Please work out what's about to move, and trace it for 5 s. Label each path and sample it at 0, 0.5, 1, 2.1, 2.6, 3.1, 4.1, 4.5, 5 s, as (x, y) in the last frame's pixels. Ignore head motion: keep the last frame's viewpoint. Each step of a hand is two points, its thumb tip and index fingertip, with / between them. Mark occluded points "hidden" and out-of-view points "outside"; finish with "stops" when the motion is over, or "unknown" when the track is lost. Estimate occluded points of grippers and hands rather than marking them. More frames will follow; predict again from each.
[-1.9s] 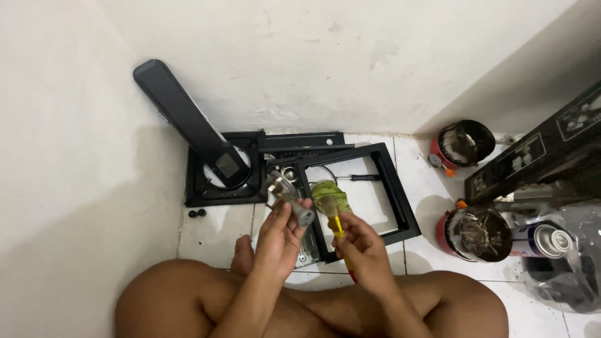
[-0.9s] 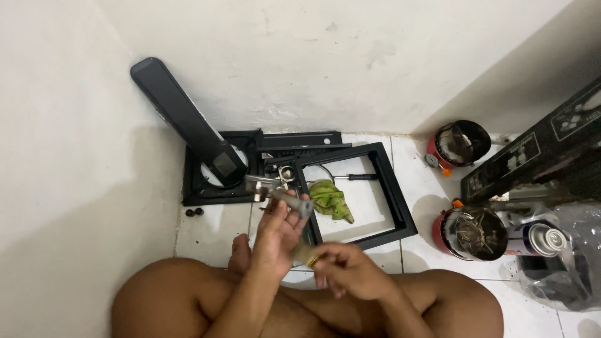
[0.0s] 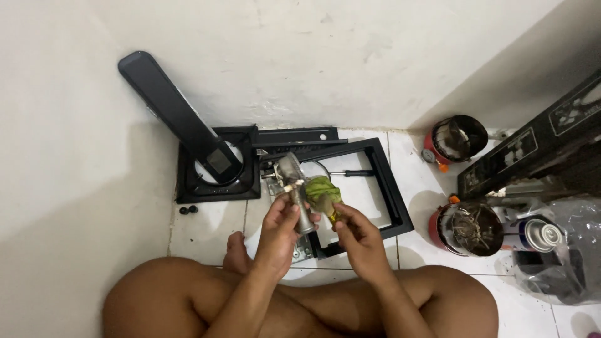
silver metal stove burner with tube: (294, 186) (323, 192) (332, 195) (324, 195) (320, 191) (312, 189) (317, 200) (331, 210) (325, 202)
yellow paintbrush with red tip: (332, 217) (341, 218) (374, 208) (350, 209) (345, 211) (356, 214) (351, 221) (356, 239) (375, 213)
left hand: (298, 208)/(300, 194) (320, 222)/(326, 206) (319, 226)/(323, 209) (315, 222)/(313, 202) (311, 219)/(308, 198) (305, 215)/(307, 201) (312, 217)/(322, 221) (316, 224)/(317, 225) (314, 220)/(320, 214)
right hand: (337, 227)/(334, 207) (338, 226)/(341, 208) (377, 204)/(371, 195) (350, 213)/(352, 193) (345, 217)/(343, 195) (362, 212)/(361, 194) (356, 237)/(348, 209) (366, 242)/(348, 228) (388, 226)/(367, 201)

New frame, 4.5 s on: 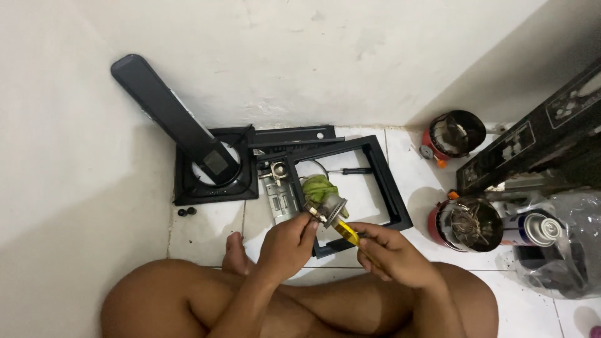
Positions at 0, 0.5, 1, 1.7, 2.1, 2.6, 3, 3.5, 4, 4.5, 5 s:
silver metal stove burner with tube: (328, 211) (322, 203) (321, 204) stops
yellow paintbrush with red tip: (353, 239) (372, 214) (368, 228) (365, 224) (373, 217) (378, 210) (375, 218) (375, 217) stops
right hand: (364, 243)/(345, 229) (386, 226)/(363, 201) (350, 227)/(345, 216) (355, 222)/(351, 213) (368, 214)/(362, 206) (374, 209)/(371, 201) (362, 216)/(360, 207) (364, 216)/(365, 206) (365, 213)/(366, 204) (366, 212)/(367, 204) (372, 210)/(368, 205)

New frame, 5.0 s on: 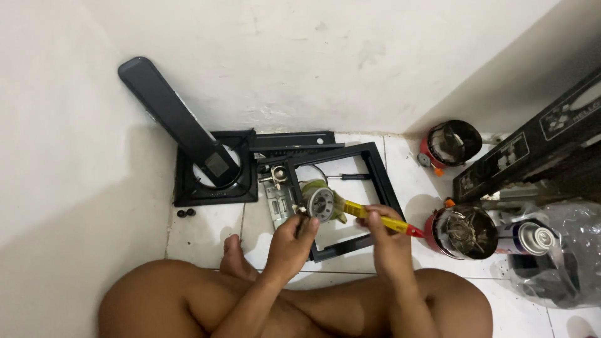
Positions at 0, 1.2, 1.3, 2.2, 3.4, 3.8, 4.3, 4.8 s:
silver metal stove burner with tube: (317, 207) (320, 209) (318, 207) (313, 204) (319, 206) (307, 203) (299, 202) (307, 202)
yellow paintbrush with red tip: (377, 218) (370, 225) (368, 225) (360, 223) (396, 214) (391, 213) (379, 214) (357, 229)
left hand: (316, 222)/(317, 230) (319, 226)/(312, 234) (317, 224)/(311, 230) (312, 223)/(310, 226) (319, 224)/(321, 227) (317, 227)/(327, 218) (308, 225)/(315, 223) (310, 229)/(316, 227)
right hand: (372, 215)/(367, 209) (359, 224)/(358, 217) (357, 224)/(356, 217) (358, 221)/(350, 217) (394, 211)/(395, 198) (402, 208)/(386, 203) (386, 212)/(375, 205) (354, 227)/(342, 224)

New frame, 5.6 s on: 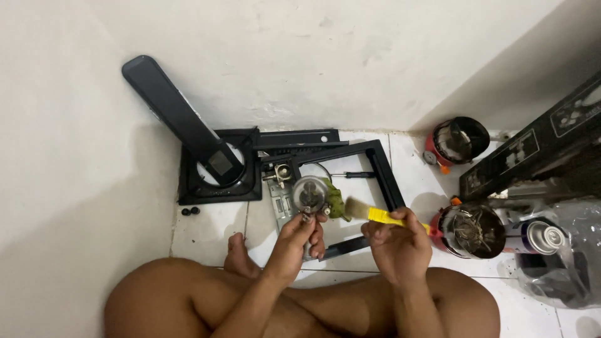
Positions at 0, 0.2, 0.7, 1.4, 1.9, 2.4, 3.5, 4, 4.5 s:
silver metal stove burner with tube: (310, 199) (317, 202) (316, 203) (317, 205) (315, 204) (317, 203) (274, 188) (277, 188) (305, 196)
yellow paintbrush with red tip: (390, 218) (380, 215) (379, 214) (390, 214) (385, 204) (380, 207) (336, 197) (325, 188) (325, 188)
black-handled screwdriver: (353, 175) (353, 175) (353, 175) (353, 175) (353, 175) (353, 175) (353, 175) (348, 178) (355, 204)
left hand: (312, 218)/(326, 220) (316, 222)/(328, 228) (315, 222)/(325, 227) (313, 222)/(326, 227) (312, 221)/(326, 229) (313, 220)/(326, 228) (284, 205)/(297, 202) (287, 206)/(298, 204) (308, 222)/(323, 218)
right hand: (409, 214)/(393, 216) (390, 211)/(375, 212) (378, 210)/(369, 206) (397, 215)/(382, 212) (396, 220)/(381, 218) (386, 215)/(376, 212) (346, 208)/(355, 175) (354, 185)/(356, 176) (365, 213)/(360, 213)

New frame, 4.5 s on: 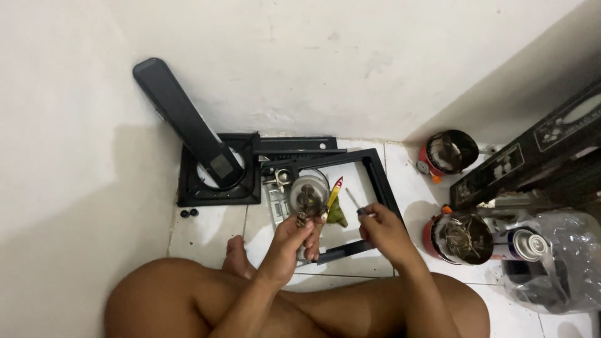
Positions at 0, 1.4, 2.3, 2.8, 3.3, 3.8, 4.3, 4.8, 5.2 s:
silver metal stove burner with tube: (308, 201) (318, 207) (321, 210) (318, 209) (317, 208) (317, 208) (319, 210) (319, 210) (313, 210)
black-handled screwdriver: (360, 208) (359, 234) (359, 245) (354, 237) (354, 235) (353, 240) (354, 244) (352, 243) (346, 241)
left hand: (311, 225)/(324, 222) (310, 219)/(317, 236) (319, 223)/(307, 246) (319, 219)/(305, 244) (318, 227)/(310, 239) (319, 223)/(303, 245) (321, 223)/(305, 246) (319, 228)/(313, 240) (314, 228)/(304, 242)
right hand: (363, 219)/(358, 219) (354, 239)/(346, 230) (361, 236)/(350, 251) (345, 248)/(348, 235) (349, 244)/(348, 241) (353, 237)/(347, 250) (357, 234)/(352, 257) (351, 239)/(342, 254) (341, 247)/(338, 243)

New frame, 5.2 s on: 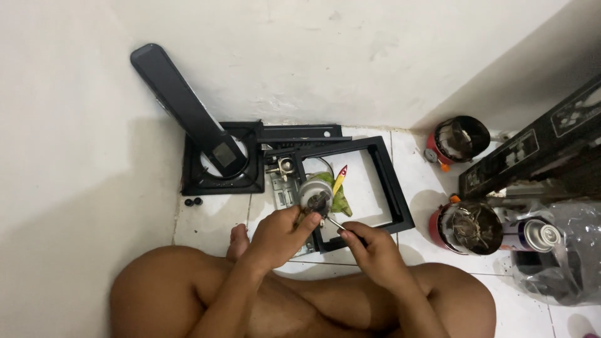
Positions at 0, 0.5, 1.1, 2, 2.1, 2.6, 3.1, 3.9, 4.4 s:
silver metal stove burner with tube: (315, 199) (311, 193) (252, 174) (239, 175) (239, 175) (249, 192) (248, 186) (246, 162) (249, 165)
black-handled screwdriver: (347, 231) (347, 224) (346, 192) (377, 207) stops
left hand: (315, 217)/(305, 232) (312, 210)/(305, 226) (272, 184)/(273, 189) (260, 194)/(258, 181) (258, 195)/(261, 186) (275, 204)/(268, 202) (262, 200)/(250, 197) (253, 185)/(241, 172) (254, 186)/(245, 180)
right hand: (343, 236)/(340, 233) (340, 227)/(343, 215) (348, 212)/(357, 183) (332, 249)/(326, 237) (334, 249)/(329, 236) (326, 258)/(325, 235) (321, 237)/(324, 220) (294, 225)/(308, 218) (303, 220)/(312, 205)

